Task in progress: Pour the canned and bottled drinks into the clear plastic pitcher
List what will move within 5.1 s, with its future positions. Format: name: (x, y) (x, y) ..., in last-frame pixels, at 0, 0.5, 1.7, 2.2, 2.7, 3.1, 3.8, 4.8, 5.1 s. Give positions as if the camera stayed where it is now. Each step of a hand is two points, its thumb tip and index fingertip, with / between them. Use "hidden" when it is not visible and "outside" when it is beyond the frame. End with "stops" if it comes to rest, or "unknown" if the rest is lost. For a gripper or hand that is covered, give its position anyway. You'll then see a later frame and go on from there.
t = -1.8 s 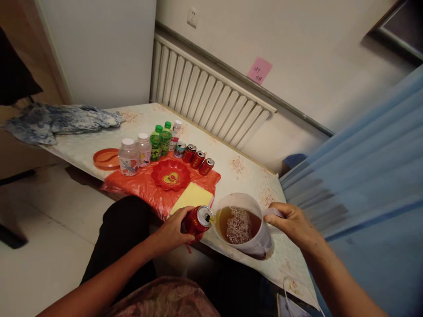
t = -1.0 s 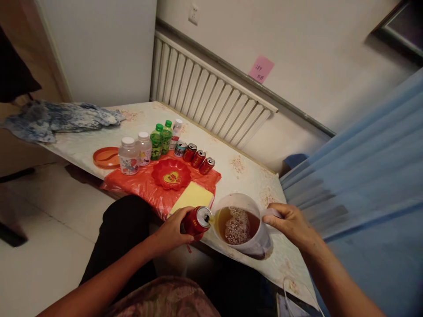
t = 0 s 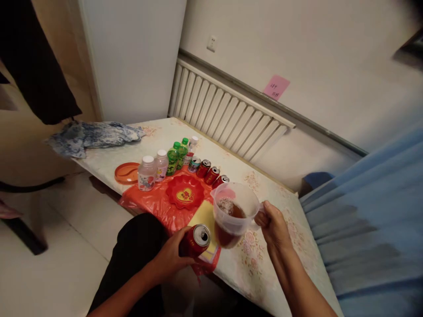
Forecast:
clear plastic pitcher: (233, 214) (196, 176) (191, 177) stops
red drink can: (195, 241) (187, 234) (215, 234) (233, 241) (253, 215) (248, 201) (246, 200) stops
left hand: (194, 260)/(195, 229) (182, 252)/(187, 222) (211, 250)/(214, 220) (224, 255)/(231, 229) (213, 222)/(213, 224) (210, 223)/(213, 224) stops
right hand: (264, 202)/(267, 217) (218, 173)/(217, 182) (220, 250)/(219, 222) (230, 253)/(234, 230) (250, 215)/(255, 210) (244, 202)/(250, 200) (240, 203)/(247, 200) (240, 203)/(248, 198) (245, 211)/(250, 208)

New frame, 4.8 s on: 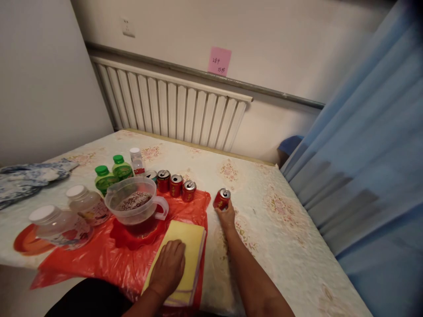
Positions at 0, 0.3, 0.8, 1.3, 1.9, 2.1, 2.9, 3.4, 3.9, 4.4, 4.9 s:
clear plastic pitcher: (134, 206) (134, 206) (134, 206) (134, 206) (134, 206) (134, 206) (134, 206) (133, 212) (136, 208) (176, 246) (230, 306)
red drink can: (189, 191) (189, 191) (189, 191) (189, 193) (187, 245) (176, 264) (140, 288) (134, 288) (135, 288) (145, 293) (165, 288)
left hand: (179, 254)/(186, 249) (180, 254)/(185, 251) (178, 255)/(184, 254) (178, 257)/(184, 254) (179, 266)/(175, 236) (171, 295)/(173, 251) outside/(135, 273) outside/(131, 273) outside/(128, 273) outside/(138, 276) outside/(157, 275)
right hand: (217, 207)/(226, 196) (223, 215)/(230, 208) (187, 197)/(197, 183) (184, 196)/(193, 181) (183, 264)/(187, 225) (170, 293)/(172, 244) (160, 205)/(163, 201) (150, 201)/(154, 215) (154, 194)/(160, 208) (206, 222)/(218, 246) (273, 281)/(290, 311)

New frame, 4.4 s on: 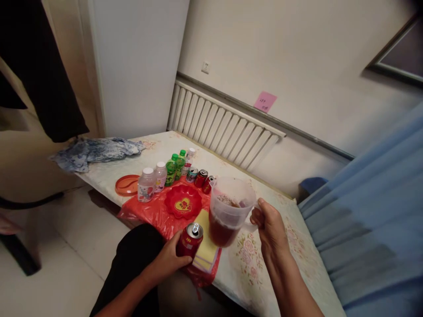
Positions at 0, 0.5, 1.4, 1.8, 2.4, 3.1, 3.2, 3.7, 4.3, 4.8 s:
clear plastic pitcher: (229, 211) (259, 254) (262, 274) (262, 271) (262, 269) stops
red drink can: (190, 242) (204, 244) (210, 247) (212, 248) stops
left hand: (189, 257)/(190, 228) (203, 262)/(203, 232) (207, 265)/(209, 234) stops
right hand: (259, 199)/(262, 215) (294, 239)/(300, 262) (292, 256)/(308, 281) (288, 253)/(306, 278) (285, 251)/(305, 271) (282, 248)/(304, 267) (282, 249)/(302, 267) stops

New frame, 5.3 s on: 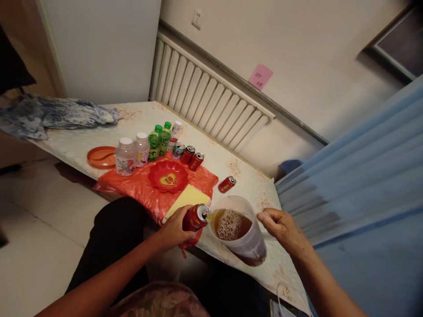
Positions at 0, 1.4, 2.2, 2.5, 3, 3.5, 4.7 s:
clear plastic pitcher: (238, 231) (236, 230) (230, 225) (225, 207) (202, 168) (175, 163) (174, 162)
red drink can: (196, 218) (195, 219) (193, 217) (189, 214) (180, 211) (174, 210) (204, 213)
left hand: (192, 232)/(195, 207) (191, 233)/(194, 208) (189, 231)/(192, 206) (184, 228)/(188, 204) (176, 224)/(179, 201) (170, 223)/(172, 200) (203, 225)/(205, 201)
right hand: (257, 215)/(272, 227) (253, 214)/(269, 226) (251, 210)/(262, 224) (250, 194)/(255, 208) (225, 165)/(225, 175) (195, 161)/(195, 169) (206, 223)/(210, 202)

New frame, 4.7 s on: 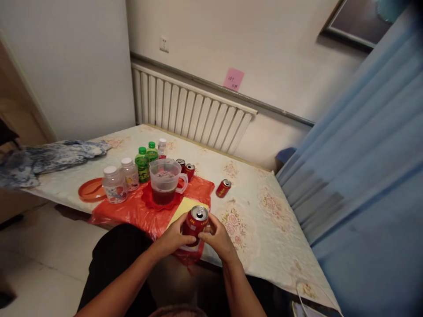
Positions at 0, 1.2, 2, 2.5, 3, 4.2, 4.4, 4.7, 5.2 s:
red drink can: (196, 225) (221, 222) (239, 197) (235, 191) (234, 190) (229, 190) stops
left hand: (196, 238)/(197, 212) (213, 237)/(212, 216) (195, 216)/(196, 213) stops
right hand: (198, 235)/(200, 212) (214, 231)/(219, 215) (233, 202)/(240, 199) (229, 197)/(237, 193) (228, 199)/(234, 196) (223, 188)/(221, 181) (220, 188)/(218, 180) (219, 187)/(217, 177) (242, 184)/(244, 178)

